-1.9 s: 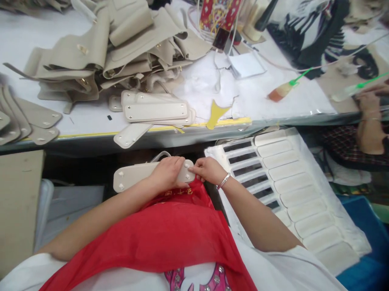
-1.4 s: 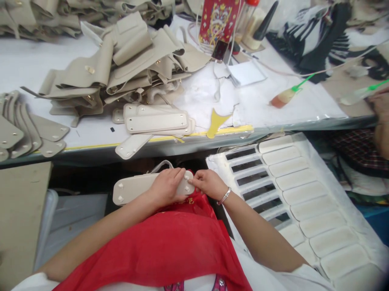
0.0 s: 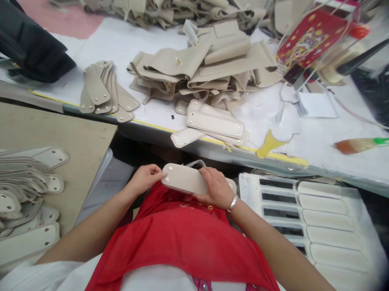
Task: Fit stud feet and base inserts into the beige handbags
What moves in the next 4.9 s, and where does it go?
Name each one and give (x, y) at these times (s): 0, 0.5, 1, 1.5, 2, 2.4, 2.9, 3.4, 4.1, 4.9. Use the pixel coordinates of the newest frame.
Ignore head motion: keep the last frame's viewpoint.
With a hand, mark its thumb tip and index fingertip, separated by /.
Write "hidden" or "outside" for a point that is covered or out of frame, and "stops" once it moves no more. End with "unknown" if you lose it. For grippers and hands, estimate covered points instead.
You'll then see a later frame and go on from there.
right hand: (195, 195)/(199, 172) (177, 188)/(182, 166) (167, 185)/(170, 164) (166, 185)/(170, 166) (181, 191)/(185, 167) (190, 192)/(195, 170) (180, 189)/(185, 167) (173, 187)/(176, 165) (165, 185)/(171, 163) (164, 185)/(170, 163)

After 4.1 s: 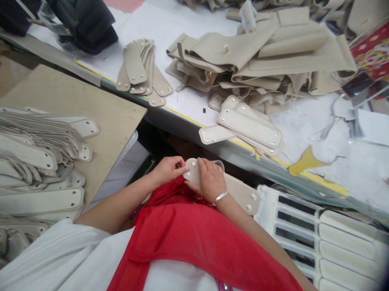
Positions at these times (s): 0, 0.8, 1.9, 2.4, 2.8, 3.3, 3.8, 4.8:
left hand: (188, 169)/(183, 171) (189, 169)/(183, 174) (188, 170)/(183, 163) (201, 193)/(217, 171) (202, 193)/(216, 175) (199, 191)/(212, 189) (204, 194)/(207, 187) (210, 183)/(210, 168)
right hand: (189, 180)/(198, 160) (188, 180)/(197, 159) (202, 189)/(210, 165) (213, 200)/(224, 173) (215, 198)/(215, 179) (222, 203)/(215, 190) (215, 199)/(224, 177) (214, 191)/(227, 177)

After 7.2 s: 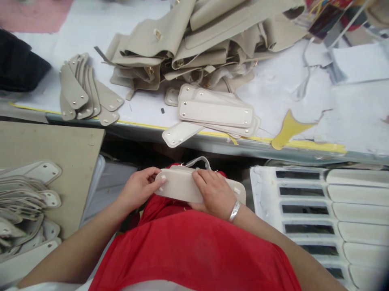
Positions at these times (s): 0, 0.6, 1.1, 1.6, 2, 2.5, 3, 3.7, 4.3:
beige handbag with studded base: (200, 187) (200, 186) (201, 188) (200, 191) (200, 185) (202, 183) (196, 184) (197, 178) (196, 184)
left hand: (166, 179)/(164, 178) (164, 178)/(161, 176) (172, 181)/(175, 177) (172, 181)/(174, 177) (169, 180)/(166, 170) (166, 184)/(153, 185) (194, 198)/(184, 207) (267, 237)/(244, 242) (159, 183)/(152, 188)
right hand: (191, 203)/(192, 175) (181, 202)/(181, 174) (181, 204)/(181, 177) (185, 183)/(179, 180) (187, 180)/(184, 174) (190, 208)/(191, 174) (209, 211)/(214, 176) unknown

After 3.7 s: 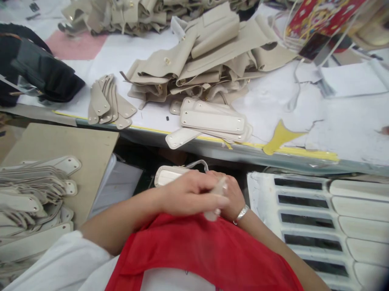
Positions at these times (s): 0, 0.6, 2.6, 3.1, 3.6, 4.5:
beige handbag with studded base: (194, 177) (194, 185) (196, 186) (196, 186) (195, 186) (204, 188)
left hand: (227, 202)/(214, 209) (159, 174)/(153, 179) unknown

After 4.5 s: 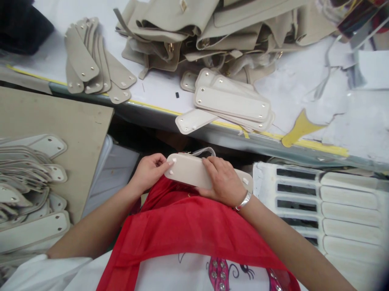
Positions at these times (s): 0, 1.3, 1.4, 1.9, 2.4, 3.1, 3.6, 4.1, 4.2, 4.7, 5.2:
beige handbag with studded base: (208, 175) (212, 172) (212, 171) (213, 175) (216, 178) (219, 176) (220, 174) (221, 172) (220, 172) (222, 177) (220, 175)
right hand: (197, 188)/(202, 161) (193, 188)/(199, 163) (193, 187)/(199, 163) (185, 182)/(191, 159) (177, 179)/(182, 156) (175, 179)/(181, 156) (168, 177)/(173, 156) (165, 175)/(170, 156) (165, 174)/(170, 157) (163, 177)/(170, 154) (166, 178)/(172, 153)

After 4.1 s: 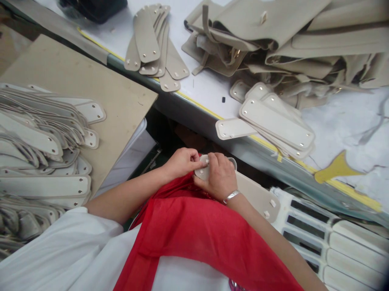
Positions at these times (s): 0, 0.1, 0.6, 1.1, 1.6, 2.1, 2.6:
left hand: (208, 164)/(197, 166) (207, 165)/(197, 166) (206, 166)/(195, 167) (207, 163)/(196, 165) (207, 163)/(203, 157) (234, 195)/(233, 171) (229, 175)/(228, 169)
right hand: (198, 174)/(207, 158) (198, 173)/(207, 158) (196, 176)/(209, 155) (198, 177)/(210, 155) (241, 195)/(256, 172) (238, 189)/(248, 182) (264, 194)/(260, 189)

